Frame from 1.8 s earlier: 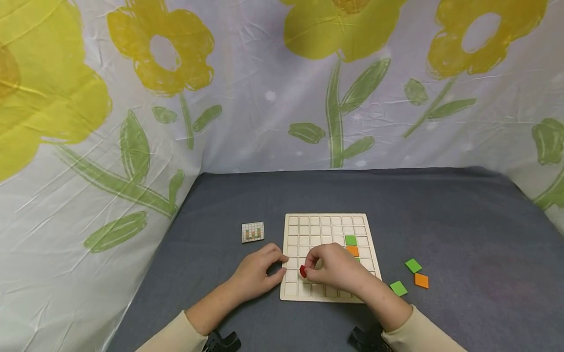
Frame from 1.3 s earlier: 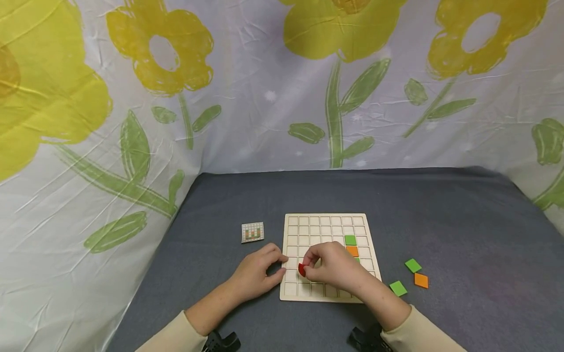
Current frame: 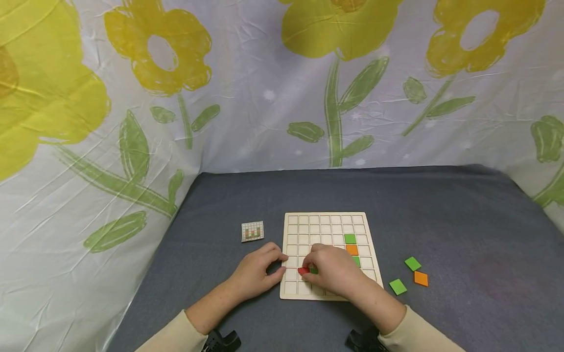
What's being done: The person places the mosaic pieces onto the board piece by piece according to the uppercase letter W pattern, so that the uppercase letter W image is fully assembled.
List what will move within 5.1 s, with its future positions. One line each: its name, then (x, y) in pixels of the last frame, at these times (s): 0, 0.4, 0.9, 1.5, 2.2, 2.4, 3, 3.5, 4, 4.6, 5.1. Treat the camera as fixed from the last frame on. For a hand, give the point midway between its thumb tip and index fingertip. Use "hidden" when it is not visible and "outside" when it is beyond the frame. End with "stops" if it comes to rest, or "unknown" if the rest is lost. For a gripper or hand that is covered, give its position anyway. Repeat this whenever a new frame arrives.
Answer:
green square tile: (412, 263) (412, 263) (412, 263) (412, 263) (412, 263) (412, 263) (405, 255) (399, 245) (376, 232) (319, 245) (306, 259)
right hand: (297, 272) (296, 274) (303, 260) (344, 244) (396, 247) (402, 255) (398, 253) (392, 245) (370, 235) (315, 247) (301, 260)

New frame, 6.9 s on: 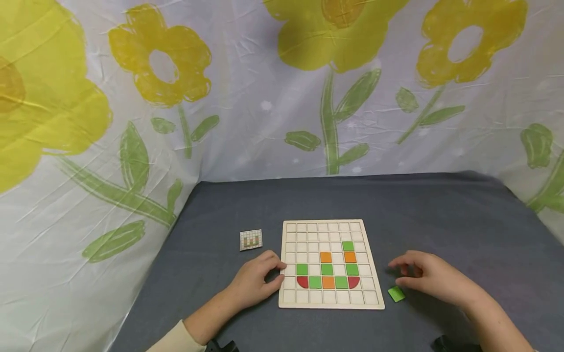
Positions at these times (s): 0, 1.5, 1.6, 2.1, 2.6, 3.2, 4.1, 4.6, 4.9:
orange square tile: hidden (413, 267) (408, 264) (368, 249) (337, 241) (310, 247) (301, 258) stops
right hand: (381, 272) (404, 268) (399, 266) (363, 250) (332, 241) (306, 246) (297, 257) (301, 256) (309, 256)

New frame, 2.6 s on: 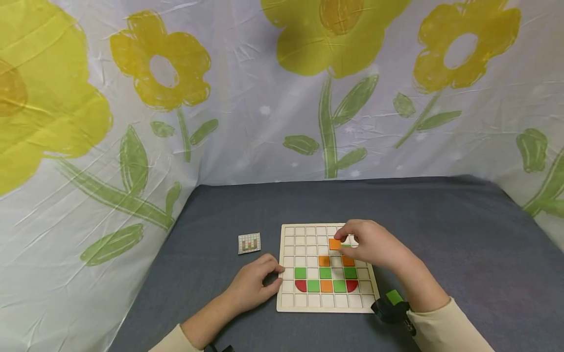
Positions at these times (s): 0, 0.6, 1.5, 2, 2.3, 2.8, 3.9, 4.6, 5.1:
orange square tile: (335, 244) (309, 250) (299, 261) stops
green square tile: (394, 297) (394, 297) (394, 297) (394, 297) (394, 297) (394, 297) (395, 296) (398, 287) (388, 270)
right hand: (330, 244) (304, 249) (295, 260) (299, 259) (307, 259) (333, 265) (384, 295) (392, 287) (382, 270)

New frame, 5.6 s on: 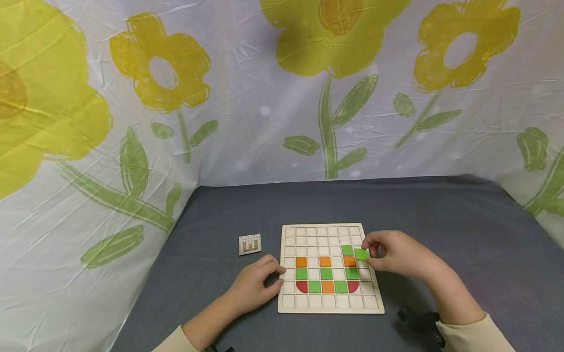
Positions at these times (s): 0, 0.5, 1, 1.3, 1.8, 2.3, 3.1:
green square tile: (361, 254) (334, 248) (308, 245) (300, 247) stops
right hand: (357, 255) (331, 248) (305, 247) (298, 247) (297, 250) (297, 248) (297, 257)

